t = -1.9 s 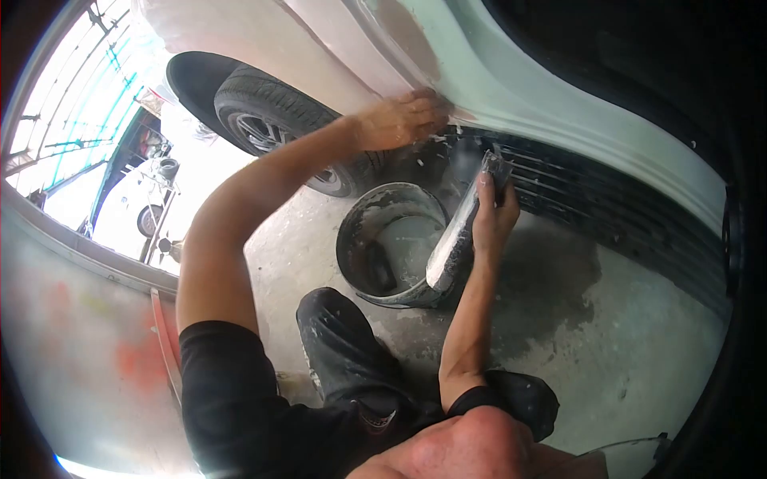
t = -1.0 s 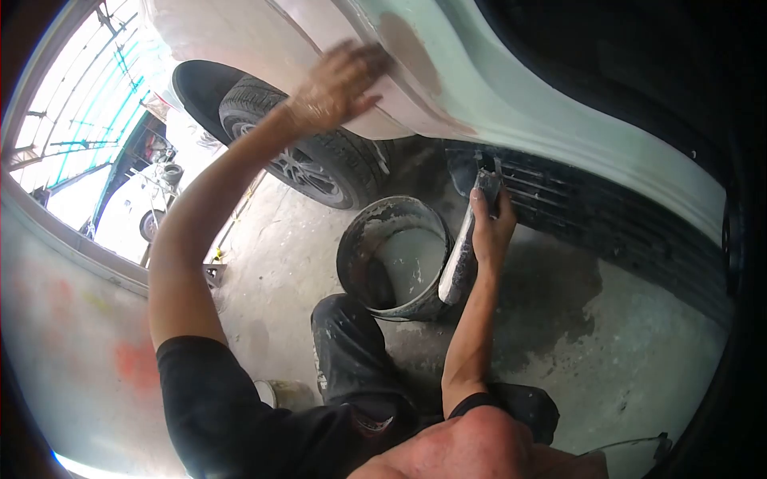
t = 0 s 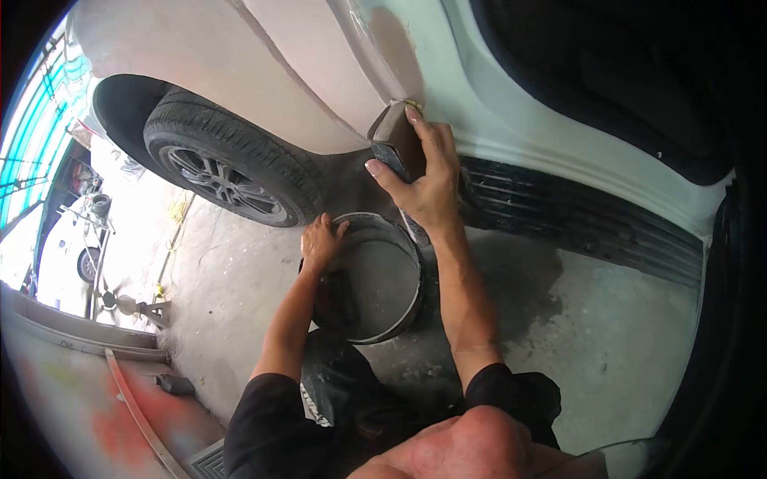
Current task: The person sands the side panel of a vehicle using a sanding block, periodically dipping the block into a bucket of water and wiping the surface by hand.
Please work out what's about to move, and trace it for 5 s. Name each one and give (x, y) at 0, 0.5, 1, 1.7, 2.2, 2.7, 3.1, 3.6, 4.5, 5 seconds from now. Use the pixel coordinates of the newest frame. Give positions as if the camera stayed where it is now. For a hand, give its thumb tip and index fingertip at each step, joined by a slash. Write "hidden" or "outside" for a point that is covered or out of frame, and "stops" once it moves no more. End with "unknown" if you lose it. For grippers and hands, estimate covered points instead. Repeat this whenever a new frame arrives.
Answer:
long dark sanding block: (405, 174) (387, 150) (380, 156) (353, 131) (339, 96) (346, 122) (320, 86) (320, 88) (306, 51) (334, 107)
right hand: (371, 164)/(410, 104) (354, 148)/(391, 84) (351, 133)/(385, 73) (310, 99)/(365, 36) (286, 64)/(348, 4) (289, 75)/(350, 11) (268, 40)/outside (253, 32)/outside (238, 17)/outside (263, 49)/outside

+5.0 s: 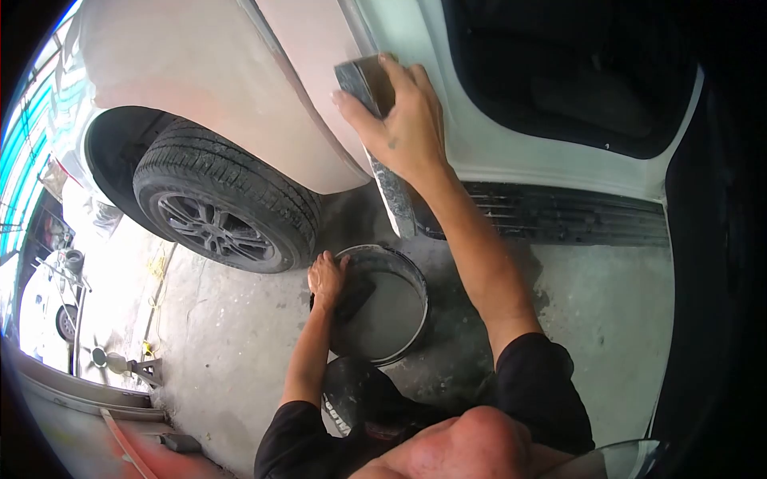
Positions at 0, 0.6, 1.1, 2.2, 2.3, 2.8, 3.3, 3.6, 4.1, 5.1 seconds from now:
long dark sanding block: (382, 144) (404, 185) (376, 140) (355, 84) (372, 121) (450, 244) (454, 240) (443, 246) (452, 250) (456, 254)
left hand: (346, 258)/(330, 260) (346, 257)/(329, 261) (346, 258)/(330, 262) (398, 295)/(392, 283) (400, 303)/(394, 294) (390, 313)/(383, 307) (309, 44)/(319, 27) (334, 9)/outside (382, 162)/(404, 153) (404, 218)/(415, 198)
right hand: (330, 93)/(370, 51) (370, 164)/(405, 114) (334, 107)/(384, 57) (302, 20)/outside (327, 75)/(369, 30) (431, 217)/(458, 180) (448, 207)/(460, 183) (435, 215)/(443, 189) (446, 214)/(458, 185) (441, 227)/(453, 193)

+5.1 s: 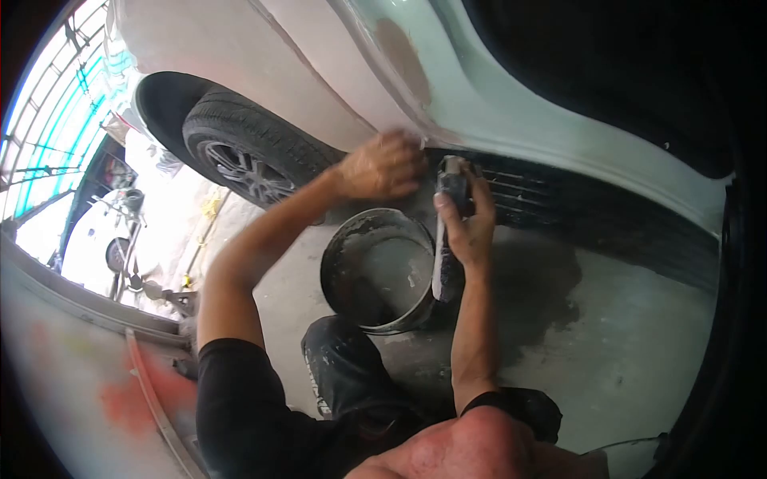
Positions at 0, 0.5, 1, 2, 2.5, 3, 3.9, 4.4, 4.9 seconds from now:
long dark sanding block: (449, 230) (389, 127) (382, 127) (379, 129) (346, 84) (365, 112) (389, 139) (350, 93) (362, 119)
left hand: (409, 183)/(420, 163) (381, 213)/(365, 212) stops
right hand: (434, 195)/(458, 161) (358, 117)/(385, 65) (351, 109)/(382, 58) (339, 105)/(382, 56) (305, 57)/(354, 13) (325, 86)/(369, 34) (351, 123)/(393, 71) (314, 70)/(359, 19) (324, 87)/(368, 32)

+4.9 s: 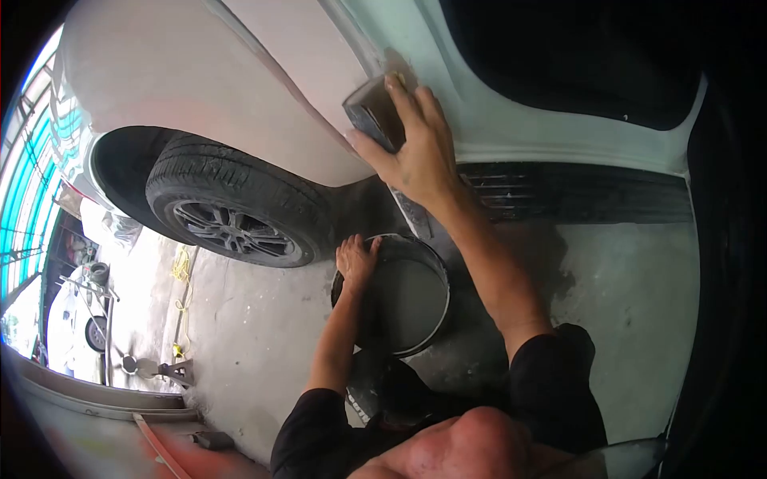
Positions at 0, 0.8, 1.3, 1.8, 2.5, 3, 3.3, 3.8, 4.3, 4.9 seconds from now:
long dark sanding block: (392, 156) (386, 154) (365, 112) (382, 142) (433, 240) (467, 243) (479, 245) (499, 240) (494, 238) (501, 244)
left hand: (378, 238)/(361, 243) (379, 239)/(362, 244) (378, 240)/(362, 243) (417, 280)/(410, 274) (406, 294)/(403, 291) (315, 24)/(324, 2) (354, 109)/(377, 97) (370, 128)/(403, 114) (363, 113)/(388, 87) (424, 191)/(441, 163)
right hand: (345, 124)/(385, 63) (336, 119)/(381, 56) (312, 85)/(359, 22) (332, 106)/(373, 46) (415, 203)/(438, 164) (467, 201)/(468, 183) (479, 205)/(481, 185) (507, 197)/(504, 181) (503, 193)/(501, 180) (507, 195)/(502, 190)

